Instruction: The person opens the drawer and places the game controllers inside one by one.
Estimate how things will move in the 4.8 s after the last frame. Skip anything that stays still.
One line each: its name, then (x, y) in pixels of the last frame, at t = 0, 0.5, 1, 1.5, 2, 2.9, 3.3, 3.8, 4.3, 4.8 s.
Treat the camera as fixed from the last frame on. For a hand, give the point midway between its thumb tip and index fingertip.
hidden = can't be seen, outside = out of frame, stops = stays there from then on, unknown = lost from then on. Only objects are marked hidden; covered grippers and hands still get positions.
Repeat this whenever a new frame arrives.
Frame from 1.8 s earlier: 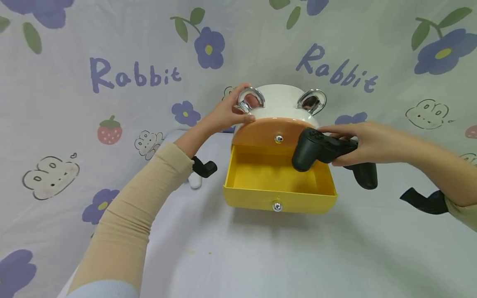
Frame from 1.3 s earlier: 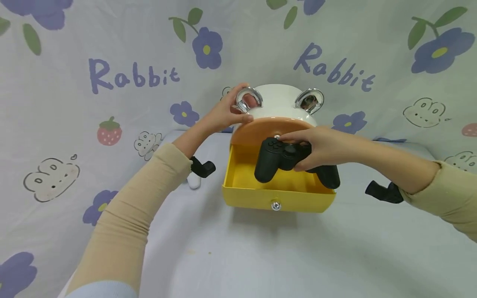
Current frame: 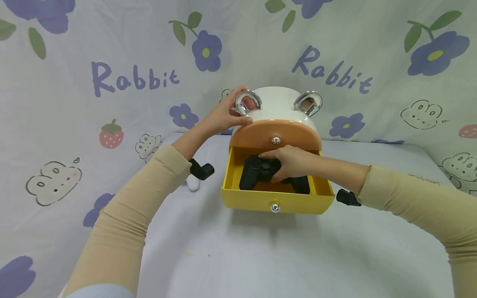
right hand: (257, 170) (256, 172) (255, 172) (256, 171) (256, 172) (272, 202) (266, 215) (264, 214) (263, 213) (263, 203)

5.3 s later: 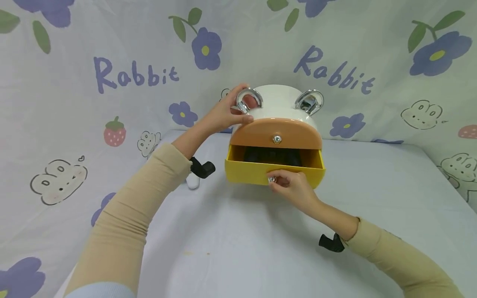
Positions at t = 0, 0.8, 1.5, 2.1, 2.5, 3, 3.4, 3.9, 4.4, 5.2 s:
yellow drawer: (274, 169) (274, 159) stops
right hand: (261, 183) (261, 168) (262, 165) (261, 165) (261, 165) (262, 164) (262, 163) (267, 167) (269, 176) (268, 178)

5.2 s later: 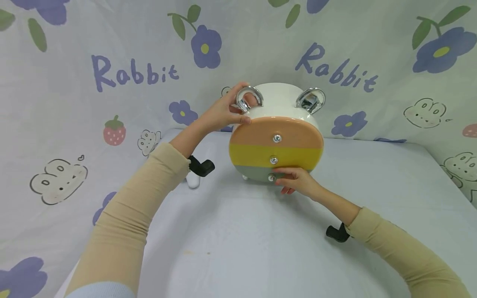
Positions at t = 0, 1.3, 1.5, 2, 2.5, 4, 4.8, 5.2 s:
left hand: (244, 102) (244, 102) (243, 102) (243, 102) (243, 102) (219, 131) (259, 180) (267, 180)
right hand: (268, 178) (273, 149) (279, 129) (299, 88) (299, 91) (296, 97) stops

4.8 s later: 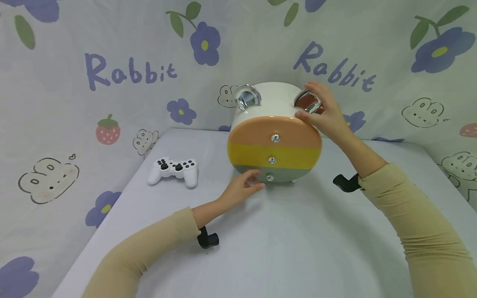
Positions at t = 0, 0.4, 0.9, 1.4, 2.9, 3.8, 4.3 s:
gray-green drawer: (271, 175) (271, 175) (273, 175) (273, 175) (273, 176) (273, 181) (273, 184)
left hand: (255, 180) (264, 180) (266, 179) (268, 180) (268, 184) (269, 196) (269, 202)

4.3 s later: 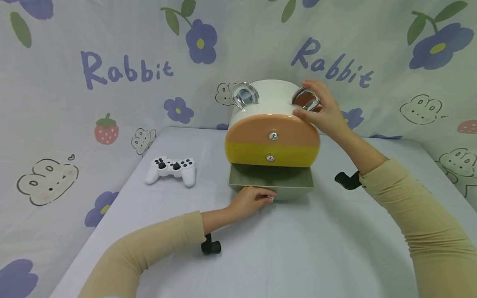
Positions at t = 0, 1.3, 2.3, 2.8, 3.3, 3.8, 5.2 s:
gray-green drawer: (271, 183) (272, 189) (272, 193) stops
left hand: (267, 200) (266, 213) (266, 224) (266, 226) (265, 230) (266, 232) (188, 155)

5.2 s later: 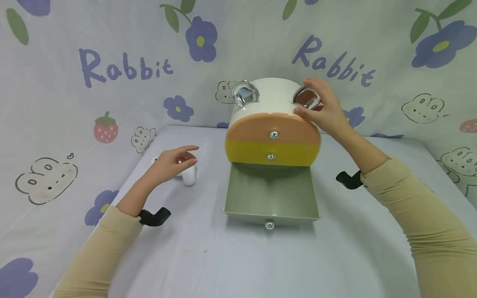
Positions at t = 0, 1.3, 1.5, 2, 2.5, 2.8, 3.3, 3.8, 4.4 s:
white game controller: (179, 171) (171, 166) (172, 166) (171, 164) (181, 159) (189, 159) (206, 161) (227, 166) (256, 175)
left hand: (188, 155) (168, 167) (166, 167) (164, 166) (172, 160) (181, 161) (198, 164) (219, 169) (247, 180)

